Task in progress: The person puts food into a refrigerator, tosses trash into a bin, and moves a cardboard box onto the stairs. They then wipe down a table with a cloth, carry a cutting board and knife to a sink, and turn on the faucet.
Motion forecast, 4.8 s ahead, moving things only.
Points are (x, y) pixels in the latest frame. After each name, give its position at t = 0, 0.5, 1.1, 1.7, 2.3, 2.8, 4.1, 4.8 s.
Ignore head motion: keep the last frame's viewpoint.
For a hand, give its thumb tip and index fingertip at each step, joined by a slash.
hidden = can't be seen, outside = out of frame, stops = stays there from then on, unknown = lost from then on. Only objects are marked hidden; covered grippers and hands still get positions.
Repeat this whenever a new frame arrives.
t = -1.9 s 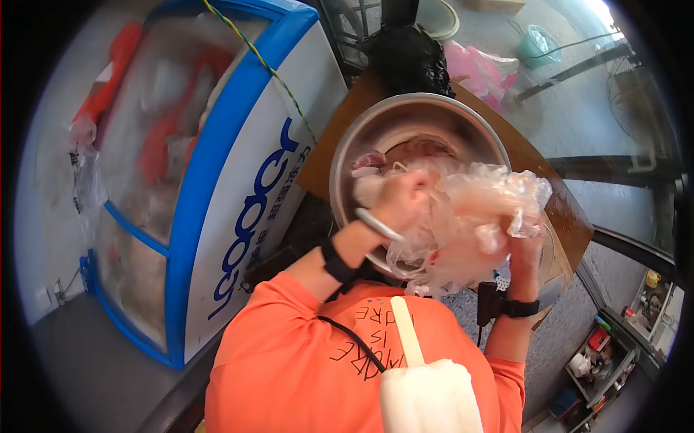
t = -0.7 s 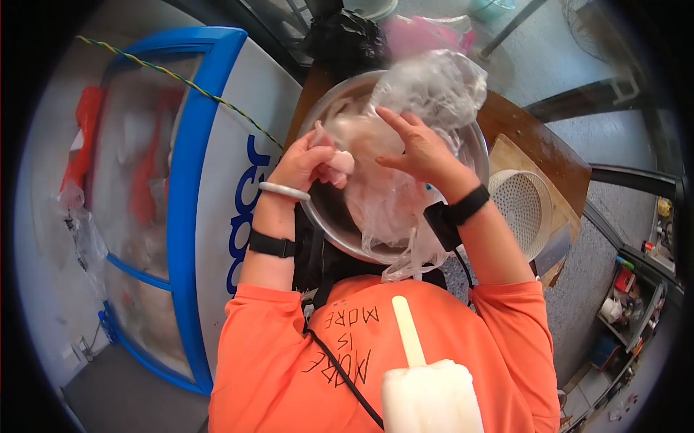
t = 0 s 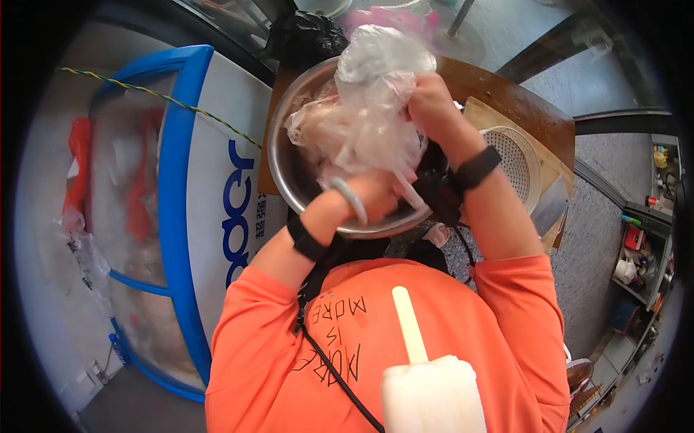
white popsicle on a stick: (432, 394) (432, 394) (432, 394) (432, 394) (432, 394) (432, 394) outside outside
small piece of raw meat: (337, 139) (360, 132) (299, 236) (344, 293) (367, 311) (375, 303) outside outside
left hand: (386, 198)/(398, 193) (348, 133)/(348, 124) (269, 227)/(278, 206) (323, 291)/(324, 269) (346, 308)/(353, 290) (343, 302)/(356, 281) outside outside
right hand: (395, 96)/(388, 97) (404, 192)/(404, 195) (402, 193)/(397, 192) (402, 201)/(407, 197) (396, 195)/(398, 191) (405, 166)/(397, 153) outside outside

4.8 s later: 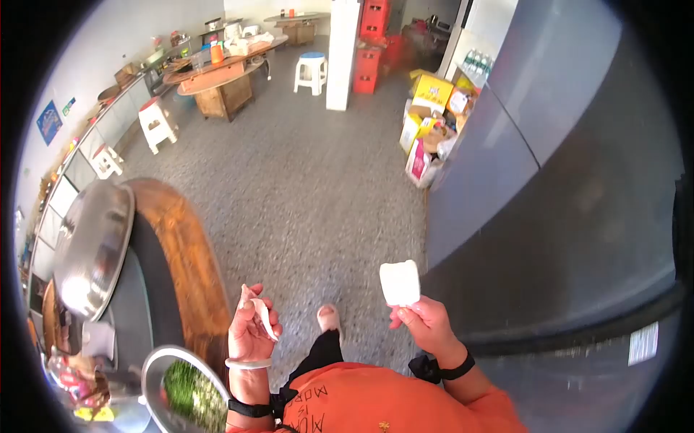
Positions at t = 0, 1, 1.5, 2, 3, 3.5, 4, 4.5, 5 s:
white popsicle on a stick: (400, 285) (488, 123) (429, 148) (443, 83) (293, 172) (311, 257) (301, 256) stops
small piece of raw meat: (262, 317) (443, 88) (477, 85) (422, 79) hidden hidden (485, 144) (489, 153) (494, 161)
grey lower refrigerator door: (477, 184) (477, 184) (483, 138) (437, 65) (457, 175) (449, 198) stops
translucent freezer drawer: hidden hidden hidden (467, 60) (489, 177) (479, 175) (476, 190) stops
left hand: (245, 299)/(258, 286) (446, 83)/(447, 86) (479, 84)/(481, 85) (426, 78)/(427, 81) (490, 161)/(490, 169) (477, 147)/(475, 148) (492, 144)/(492, 147) (490, 154)/(491, 158) (489, 166)/(495, 165)
right hand: (404, 311)/(396, 305) (478, 112)/(479, 110) (438, 108)/(440, 109) (437, 62)/(437, 62) (397, 111)/(396, 117) (396, 143)/(393, 146) (390, 140)/(387, 149) stops

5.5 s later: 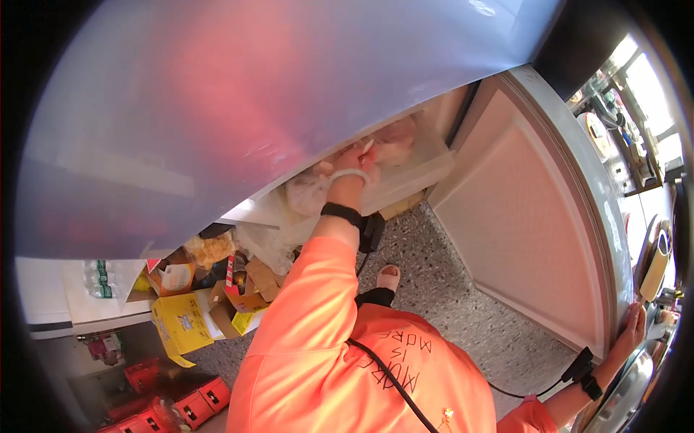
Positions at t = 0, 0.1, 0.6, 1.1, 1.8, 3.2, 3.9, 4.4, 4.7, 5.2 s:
white popsicle on a stick: (654, 276) (653, 279) (647, 283) (641, 280) (640, 281) (570, 404) outside hidden hidden hidden
grey lower refrigerator door: (526, 211) (526, 211) (536, 204) (541, 207) (538, 208) (465, 390) (344, 160) stops
translucent freezer drawer: (367, 182) (367, 182) (367, 182) (367, 182) (363, 186) (313, 328) hidden hidden hidden hidden
left hand: (357, 147)/(356, 139) (352, 145)/(355, 142) (362, 149)/(355, 144) (369, 160)/(361, 144) (380, 202)/(386, 206) (405, 388)/(412, 374) (313, 330)/(284, 307) (353, 313)/(351, 312) (406, 255)/(403, 255) (581, 189)/(578, 184)
right hand: (637, 308)/(634, 304) (637, 309)/(633, 304) (635, 315)/(635, 306) (634, 317)/(634, 308) (634, 316)/(633, 308) (548, 422)/(539, 422) outside unknown

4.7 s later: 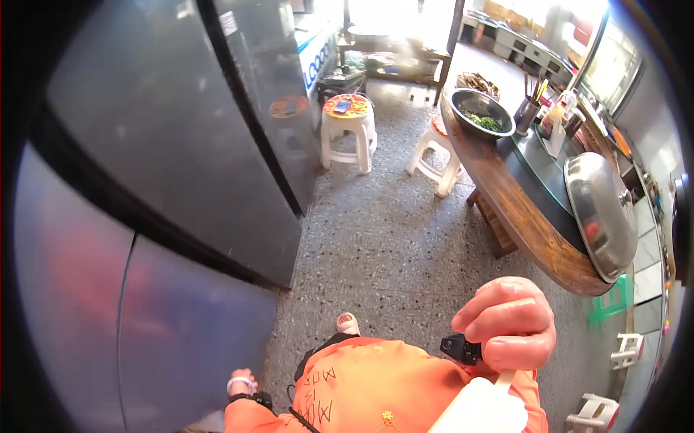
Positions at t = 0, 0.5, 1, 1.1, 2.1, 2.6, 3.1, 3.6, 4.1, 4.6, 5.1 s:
white popsicle on a stick: (483, 412) (455, 59) (422, 17) (430, 5) (475, 19) (465, 19) (473, 22) (517, 51) (525, 79) (521, 114) (521, 119)
clear and blue popsicle wrapper: hidden hidden hidden hidden (404, 21) (393, 21) (406, 11) (468, 30) (475, 73) (478, 113) (495, 127)
left hand: (248, 370)/(249, 370) (317, 191)/(315, 190) (295, 165)/(297, 169) (305, 127)/(306, 128) (386, 42)/(385, 44) (399, 30)/(398, 30) (402, 11)/(400, 10) (464, 32)/(467, 31) (493, 80)/(493, 81) (475, 123)/(475, 125) (493, 136)/(499, 139)
right hand: (479, 359)/(486, 343) (446, 59)/(449, 48) (409, 16)/(409, 13) (417, 9)/(416, 10) (468, 23)/(467, 24) (462, 22)/(461, 23) (469, 23)/(468, 25) (511, 52)/(511, 53) (519, 76)/(518, 78) (515, 111)/(514, 112) (515, 116)/(514, 117)

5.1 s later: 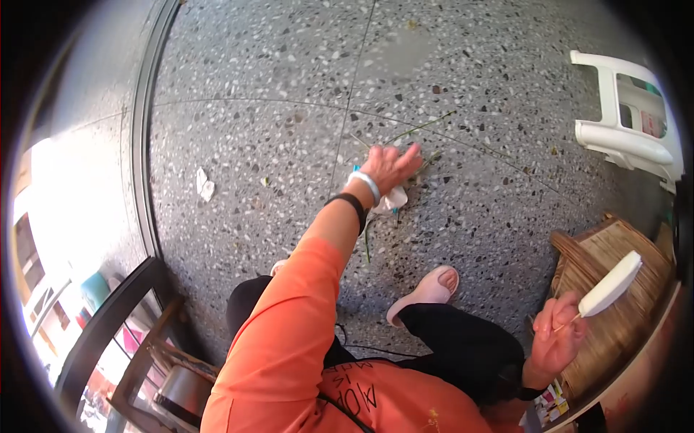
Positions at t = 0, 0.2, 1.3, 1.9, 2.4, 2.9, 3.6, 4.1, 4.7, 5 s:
white popsicle on a stick: (609, 286) (603, 296) (584, 265) (559, 231) (558, 256) (500, 189) hidden hidden hidden hidden
clear and blue popsicle wrapper: (388, 197) (414, 178) hidden (219, 172) (217, 160) (212, 133) hidden hidden outside outside
crumpled white tissue: (205, 185) (205, 185) (205, 185) (260, 172) (325, 160) (209, 318) hidden outside hidden hidden
green scallion stalks: (368, 233) (379, 218) (361, 129) (378, 123) (390, 118) (261, 236) outside outside hidden hidden
left hand: (394, 180)/(419, 162) (408, 187)/(410, 135) (330, 132)/(321, 117) (228, 171)/(214, 170) (376, 133)/(377, 120) (242, 140)/(243, 135) unknown
right hand: (571, 325)/(559, 320) (563, 330)/(556, 327) (545, 321)/(540, 312) (536, 293)/(527, 281) (540, 314)/(526, 303) (488, 254)/(474, 249) unknown

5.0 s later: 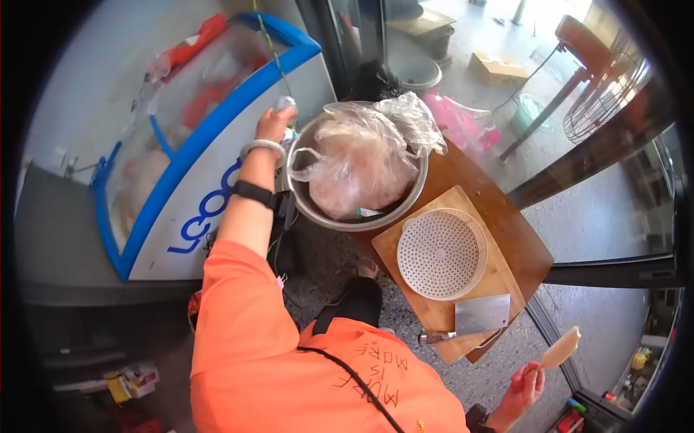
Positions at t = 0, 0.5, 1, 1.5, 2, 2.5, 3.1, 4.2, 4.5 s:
white popsicle on a stick: (560, 349) (539, 290) (528, 285) (518, 265) (514, 242) (507, 234) (504, 248) (500, 279) (500, 279)
crumpled clear plastic bags: (363, 155) (379, 155) (384, 155) (373, 154) (359, 155) (369, 166) (375, 177) (356, 165) (342, 112)
clear and blue popsicle wrapper: (286, 110) (357, 134) (362, 151) (368, 174) (342, 146) (356, 156) (373, 169) (330, 93) (316, 70)
green scallion stalks: hidden hidden (375, 117) (379, 182) (350, 141) hidden hidden hidden (313, 55)
left hand: (296, 109)/(290, 110) (360, 142)/(348, 129) (405, 135)/(419, 129) (366, 173)/(369, 168) (338, 150)/(338, 140) (365, 186)/(375, 178) (369, 170)/(372, 164) (351, 170)/(366, 158) (327, 89)/(336, 75)
right hand: (535, 374)/(533, 365) (510, 315)/(506, 308) (494, 309)/(492, 301) (485, 291)/(484, 285) (485, 269)/(483, 264) (479, 261)/(477, 256) (474, 274)/(473, 268) (467, 302)/(463, 296) (467, 303)/(463, 296)

